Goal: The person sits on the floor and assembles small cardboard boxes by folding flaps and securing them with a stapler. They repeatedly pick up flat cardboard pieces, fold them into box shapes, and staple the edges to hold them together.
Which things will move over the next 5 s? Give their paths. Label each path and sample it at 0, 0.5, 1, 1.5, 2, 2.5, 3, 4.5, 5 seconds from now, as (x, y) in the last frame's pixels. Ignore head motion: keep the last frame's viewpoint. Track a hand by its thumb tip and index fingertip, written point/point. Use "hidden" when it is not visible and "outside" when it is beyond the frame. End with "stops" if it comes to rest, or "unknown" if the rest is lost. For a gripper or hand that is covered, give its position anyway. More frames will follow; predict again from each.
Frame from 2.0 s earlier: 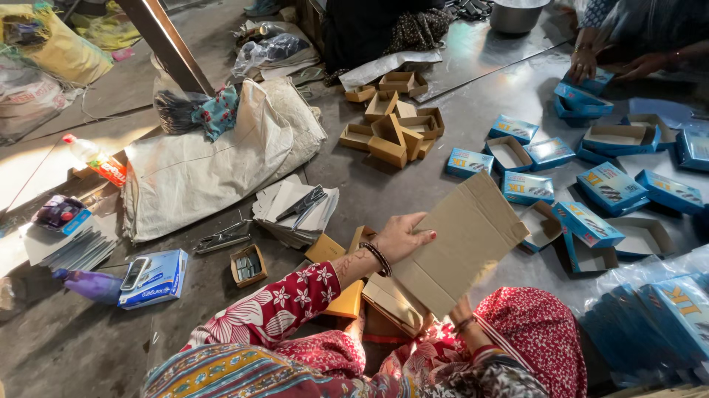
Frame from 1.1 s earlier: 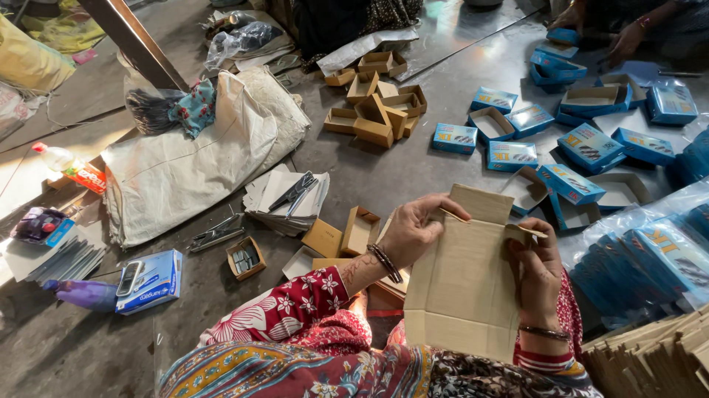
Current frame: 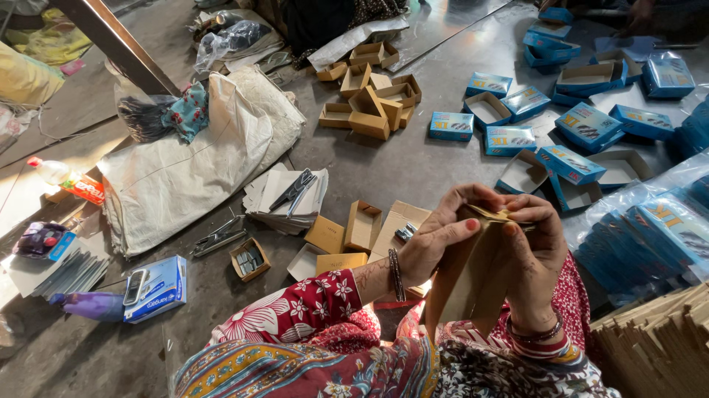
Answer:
brown cardboard box blank: (474, 265) (464, 265) (438, 243) (423, 240) (420, 232) (432, 229) (435, 237) (431, 244) (430, 246)
large metal plier stapler: (407, 232) (407, 232) (443, 241) (472, 248) (496, 253) (490, 281) (487, 273) (469, 312) (471, 311)
left hand: (472, 221)/(492, 199) (478, 256)/(502, 213) (430, 229)/(455, 193) (412, 223)/(435, 188) (404, 211)/(428, 181) (435, 260)/(447, 204) (443, 281)/(455, 221) (431, 289)/(454, 228) (432, 291)/(453, 236)
right hand: (507, 225)/(514, 218) (500, 239)/(502, 223) (434, 228)/(433, 226) (424, 246)/(425, 248) (515, 278)/(471, 257) (519, 332)/(468, 291) (502, 323)/(467, 279) (484, 367)/(463, 326) (486, 368)/(457, 324)

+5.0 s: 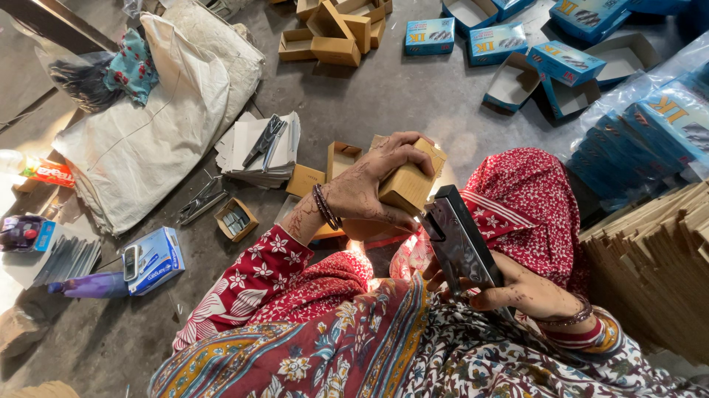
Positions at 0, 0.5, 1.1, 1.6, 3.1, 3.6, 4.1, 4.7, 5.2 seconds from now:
brown cardboard box blank: (405, 188) (409, 191) (413, 186) (404, 136) (455, 191) (438, 194) (461, 193) (441, 165) (409, 171)
large metal plier stapler: (460, 243) (458, 246) (455, 238) (428, 191) hidden (361, 181) (361, 181) hidden hidden
left hand: (413, 236)/(430, 173) (414, 240)/(433, 183) (420, 230)/(437, 178) (427, 174)/(398, 91) (444, 158)/(459, 131) (430, 156)/(439, 116) (469, 139)/(483, 120) (443, 153)/(460, 133) (411, 147)/(429, 126)
right hand: (476, 301)/(445, 261) (472, 301)/(452, 265) (447, 286)/(437, 269) (417, 201)/(421, 186) (506, 148)/(472, 140) (458, 172)/(461, 162) (476, 159)/(481, 159) (467, 121)/(461, 115) (420, 198)/(427, 192)

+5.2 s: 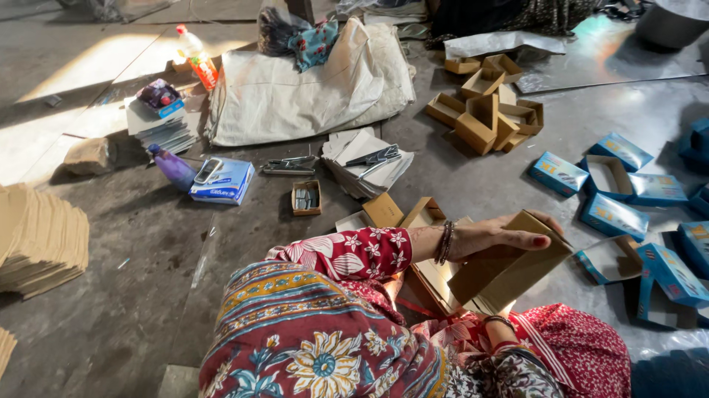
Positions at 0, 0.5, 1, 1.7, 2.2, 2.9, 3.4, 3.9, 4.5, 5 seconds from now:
brown cardboard box blank: (510, 265) (541, 261) (667, 281) (666, 295) (641, 290) (623, 279) (416, 238) (417, 253) stops
brown cardboard box blank: hidden hidden hidden hidden (566, 255) (566, 255) (566, 255) (490, 245) (484, 242) (536, 199)
large metal plier stapler: hidden (513, 307) (615, 364) (567, 341) (534, 336) (498, 344) (529, 294) (518, 283) (512, 283) (475, 280)
left hand: (541, 252)/(558, 244) (534, 226)/(556, 217) (537, 246)/(566, 225) (511, 318)/(566, 275) (506, 314)/(559, 273) (508, 312)/(549, 275) (419, 276)/(426, 253) (443, 262)/(449, 246) (448, 248)/(459, 225) (499, 201)/(495, 185)
right hand: (478, 290)/(486, 289) (516, 292)/(508, 283) outside/(547, 336) outside/(517, 342) (501, 388)/(487, 346) (466, 382)/(466, 353) (507, 300)/(497, 297) (489, 289)/(484, 283) (485, 280)/(482, 275) (462, 291)/(485, 272)

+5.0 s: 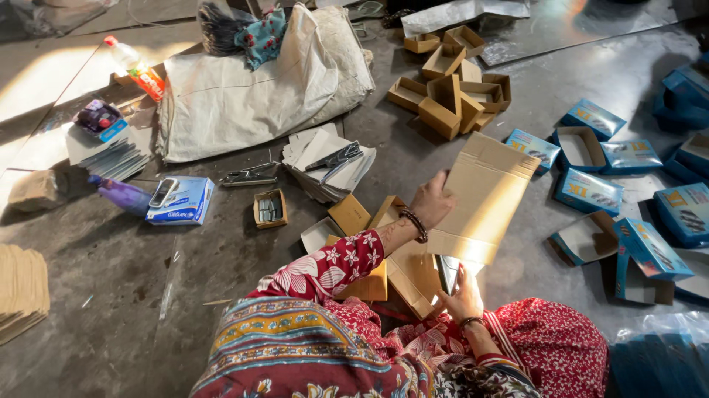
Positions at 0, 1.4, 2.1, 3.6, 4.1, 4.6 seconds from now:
brown cardboard box blank: (483, 199) (490, 315) (526, 314) (558, 295) (572, 308) (627, 348)
large metal plier stapler: (448, 274) hidden hidden (461, 270) (516, 317) (540, 346)
left hand: (456, 194)/(451, 177) (479, 243)/(496, 239) (503, 261)/(511, 221) (445, 217)/(481, 214) (462, 257)/(488, 232) (477, 291)/(497, 258)
right hand: (436, 287)/(456, 264) (561, 298)/(573, 281) (500, 289)/(558, 257) (448, 282)/(471, 262) (538, 361)/(497, 320) outside/(494, 336)

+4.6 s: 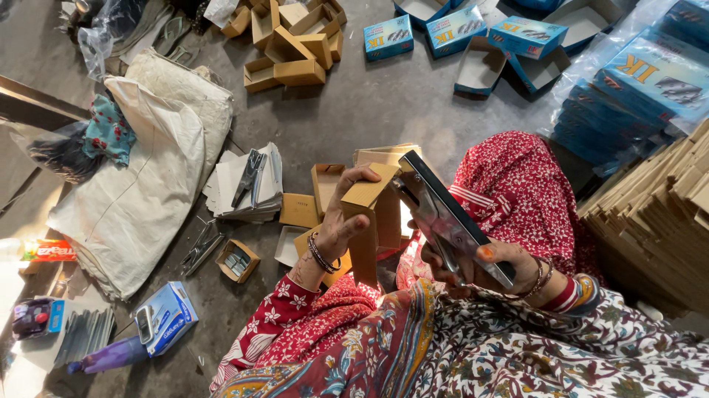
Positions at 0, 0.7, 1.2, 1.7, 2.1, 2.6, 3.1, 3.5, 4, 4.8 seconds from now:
brown cardboard box blank: (372, 216) (377, 213) (383, 214) (376, 220) (375, 216) (377, 221) (379, 224) (372, 211) (353, 172) (394, 217)
large metal plier stapler: (449, 219) (441, 222) (436, 229) (445, 251) (444, 256) (440, 265) (437, 269) (434, 253) (395, 185) hidden
left hand: (363, 221)/(373, 177) (392, 246)/(387, 197) (396, 253)/(394, 196) (380, 256)/(390, 203) (378, 251)/(384, 202) (384, 256)/(393, 219) (381, 254)/(396, 221) (381, 239)/(380, 182) (359, 204)/(309, 137) (380, 208)/(379, 156)
right hand: (485, 253)/(420, 237) (472, 263)/(430, 242) (442, 273)/(435, 264) (473, 302)/(437, 271) (471, 313)/(432, 281) (466, 319)/(431, 277) (451, 315)/(432, 274) (442, 290)/(423, 267) (371, 192)/(377, 177) (427, 183)/(413, 172)

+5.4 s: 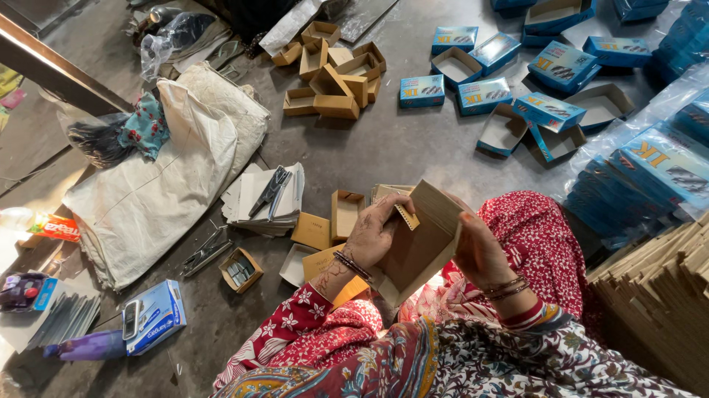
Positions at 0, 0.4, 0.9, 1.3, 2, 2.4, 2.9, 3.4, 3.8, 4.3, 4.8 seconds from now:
brown cardboard box blank: (419, 243) (403, 258) (416, 258) (400, 244) (392, 243) (389, 235) (405, 233) (411, 236) (408, 245) (408, 246) (351, 279)
large metal plier stapler: hidden hidden (391, 202) (408, 215) (424, 226) (452, 218) (470, 262) (464, 264) (462, 279) (449, 301) (453, 222)
left hand: (392, 223)/(409, 206) (391, 228)/(403, 197) (403, 221)/(425, 206) (391, 218)/(405, 199) (383, 218)/(394, 192) (381, 213)/(390, 186) (414, 258)/(414, 212) (422, 275)/(425, 225) (421, 273)/(425, 227) (421, 275)/(425, 234) (376, 265)/(364, 250)
right hand: (459, 216)/(440, 200) (411, 239)/(415, 224) (431, 217)/(435, 209) (421, 192)/(412, 182) (411, 237)/(422, 215) (470, 232)/(443, 233) (497, 302)/(455, 294) (476, 315)/(456, 303) (478, 334)/(439, 308) (455, 349)/(440, 336) (438, 244)/(432, 245)

